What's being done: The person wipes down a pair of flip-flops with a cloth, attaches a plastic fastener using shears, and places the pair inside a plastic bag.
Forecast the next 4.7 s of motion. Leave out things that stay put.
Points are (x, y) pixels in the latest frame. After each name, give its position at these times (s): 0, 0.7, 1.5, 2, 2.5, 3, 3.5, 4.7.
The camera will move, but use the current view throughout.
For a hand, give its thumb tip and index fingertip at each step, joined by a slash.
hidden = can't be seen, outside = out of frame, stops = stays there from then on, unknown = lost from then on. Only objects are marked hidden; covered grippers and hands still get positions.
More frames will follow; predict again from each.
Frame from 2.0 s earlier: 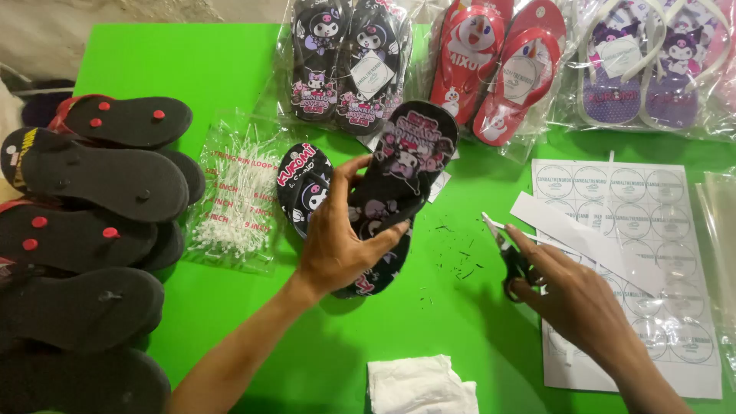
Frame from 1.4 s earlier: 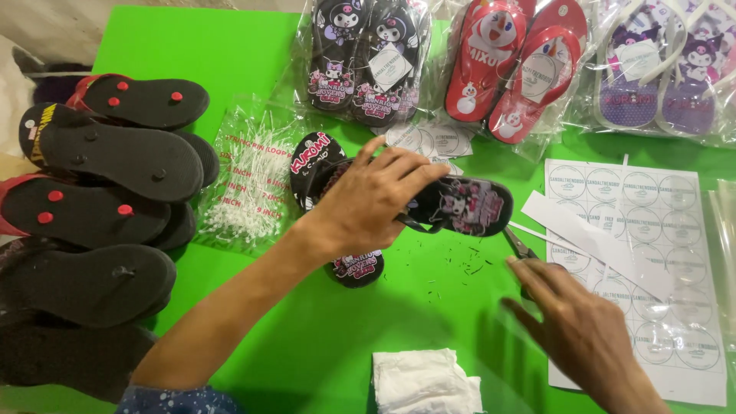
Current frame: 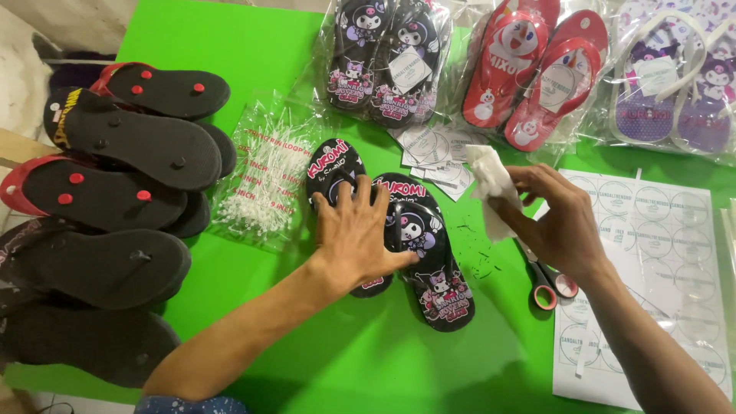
black Kuromi flip-flop: (422, 251) (331, 260) (354, 220) (360, 222) (364, 204) (405, 226) (415, 238) (413, 232)
black Kuromi flip-flop: (347, 216) (248, 224) (297, 182) (306, 185) (304, 163) (350, 203) (357, 251) (349, 235)
white cloth: (492, 190) (452, 204) (412, 217) (434, 246) (455, 316) (478, 392) (506, 287) (424, 320)
left hand: (419, 260)/(385, 186) (270, 227)/(277, 196) (320, 179)/(325, 162) (334, 178)/(336, 170) (329, 158)/(332, 145) (389, 183)/(378, 192) (402, 231)/(373, 229) (383, 282)/(407, 182)
right hand: (493, 206)/(497, 175) (346, 142)/(347, 114) (428, 217)/(414, 205) (465, 244)/(450, 242) (398, 228)/(403, 226) (487, 387)/(483, 386) (530, 290)/(505, 272) (437, 325)/(415, 321)

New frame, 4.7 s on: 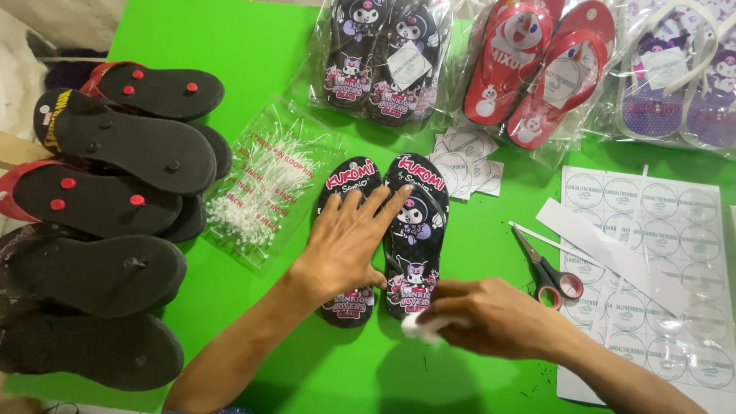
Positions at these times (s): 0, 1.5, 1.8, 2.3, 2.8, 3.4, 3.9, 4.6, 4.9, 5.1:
black Kuromi flip-flop: (414, 236) (416, 240) (416, 240) (413, 228) (444, 232) (445, 231) (443, 267) (448, 279) stops
white cloth: (425, 328) (459, 230) (461, 296) (510, 270) (514, 223) (488, 235) (510, 253) (460, 229) (476, 253) (471, 280)
left hand: (384, 286)/(407, 185) (399, 283)/(424, 193) (416, 277)/(426, 187) (413, 254)/(435, 197) (441, 256)/(474, 243) (435, 249)/(445, 243) (435, 271)/(448, 270) (437, 276)/(446, 285) (438, 278)/(449, 284) (434, 278)/(463, 274)
right hand: (439, 331)/(416, 328) (473, 246)/(450, 229) (479, 303)/(449, 291) (523, 284)/(497, 262) (526, 240)/(511, 218) (511, 255)/(495, 246) (527, 260)/(500, 248) (483, 240)/(462, 234) (496, 265)/(477, 254) (480, 299)/(469, 276)

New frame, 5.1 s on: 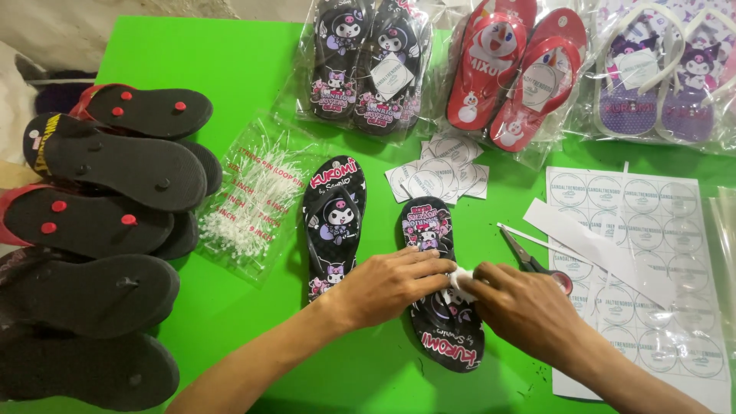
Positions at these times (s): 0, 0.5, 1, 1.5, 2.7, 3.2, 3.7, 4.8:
black Kuromi flip-flop: (439, 283) (467, 276) (408, 234) (410, 217) (418, 226) (424, 226) (426, 235) (420, 228)
white cloth: (462, 282) (532, 270) (463, 222) (414, 289) (441, 291) (435, 301) (477, 202) (421, 332)
left hand: (425, 282)/(454, 276) (456, 296)/(446, 266) (429, 231)/(405, 223) (412, 211)/(397, 209) (416, 223)/(405, 228) (419, 224)/(405, 221) (421, 240)/(419, 229) (422, 222)/(402, 221)
right hand: (473, 300)/(461, 278) (550, 303)/(538, 264) (479, 236)/(461, 214) (423, 305)/(405, 285) (458, 293)/(436, 289) (456, 308)/(421, 297) (485, 222)/(472, 193) (434, 341)/(409, 323)

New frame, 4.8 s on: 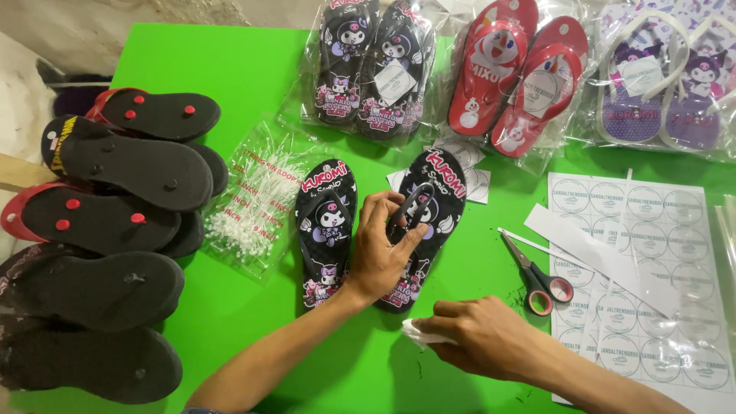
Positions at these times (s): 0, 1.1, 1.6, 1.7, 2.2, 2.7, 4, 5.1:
black Kuromi flip-flop: (325, 238) (325, 238) (338, 250) (345, 258) (350, 257) (351, 257) (351, 240) (350, 244)
white cloth: (422, 334) (432, 262) (412, 214) (403, 202) (376, 211) (369, 344) (352, 287) (409, 281)
left hand: (424, 224)/(404, 224) (415, 243)/(418, 210) (367, 240)/(340, 203) (374, 247)/(359, 209) (349, 237)/(357, 207) (354, 229)/(357, 202) (334, 215)/(340, 197) (359, 261)/(335, 191)
right hand: (434, 343)/(410, 325) (445, 276)/(424, 250) (423, 225)/(408, 205) (419, 215)/(400, 194) (391, 224)/(380, 213) (385, 349)/(362, 345) (365, 296)/(355, 291) (417, 289)/(393, 278)

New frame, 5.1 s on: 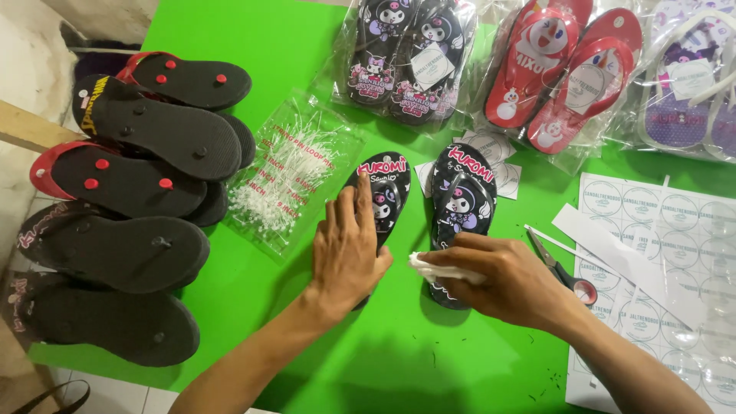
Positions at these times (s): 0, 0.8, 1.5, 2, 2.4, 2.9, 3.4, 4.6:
black Kuromi flip-flop: (370, 230) (392, 278) (395, 279) (394, 278) (391, 269) (380, 253) (389, 258) (389, 258)
white cloth: (435, 269) (419, 225) (400, 231) (426, 331) (422, 307) (476, 236) (468, 253) (466, 251)
left hand: (378, 247)/(362, 174) (388, 294)/(386, 293) (372, 281)/(380, 284) (373, 278)/(381, 281) (371, 270)/(382, 271) (356, 257)/(391, 237) (437, 235)/(448, 225) (452, 230)/(465, 203)
right hand: (442, 278)/(419, 265) (431, 240)/(413, 221) (416, 251)/(394, 229) (439, 353)/(420, 340) (427, 325)/(416, 304) (486, 250)/(471, 234) (478, 272)/(464, 251) (471, 275)/(463, 248)

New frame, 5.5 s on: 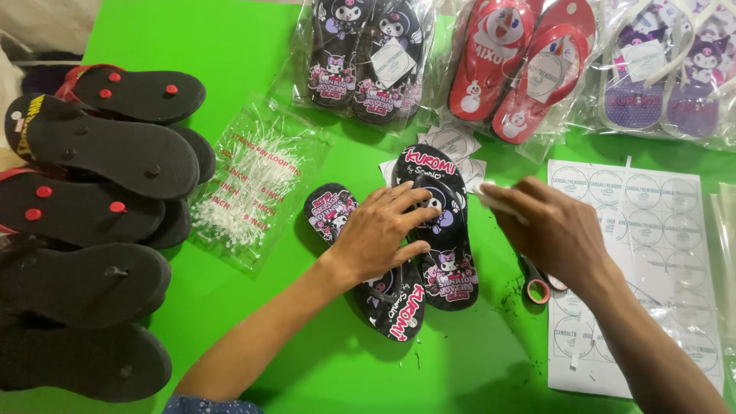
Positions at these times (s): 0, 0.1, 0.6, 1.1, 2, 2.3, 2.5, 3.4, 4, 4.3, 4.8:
black Kuromi flip-flop: (439, 227) (440, 226) (438, 226) (438, 226) (426, 223) (422, 217) (418, 213) (417, 223) stops
black Kuromi flip-flop: (366, 261) (366, 261) (366, 261) (366, 261) (366, 261) (372, 265) (381, 270) (351, 228) (351, 224) (351, 224) (353, 218)
white cloth: (490, 197) (474, 170) (477, 234) (466, 285) (462, 225) (455, 210) (436, 202) (444, 231) (441, 229) (465, 220) (515, 183)
left hand: (428, 248)/(438, 211) (429, 246)/(435, 215) (431, 246)/(435, 214) (430, 246)/(439, 209) (387, 266)/(401, 265) (400, 263)/(401, 267) (407, 264)/(410, 266) (339, 204)/(331, 197) (346, 196)/(347, 183) (380, 234)/(362, 199) (386, 236)/(370, 198)
right hand: (495, 210)/(485, 191) (481, 182)/(467, 163) (487, 248)/(469, 231) (481, 301)/(459, 282) (467, 238)/(456, 223) (457, 221)/(446, 208) (436, 213)/(426, 204) (447, 236)/(442, 225) (437, 234)/(430, 228) (470, 226)/(458, 217) (511, 199)/(514, 172)

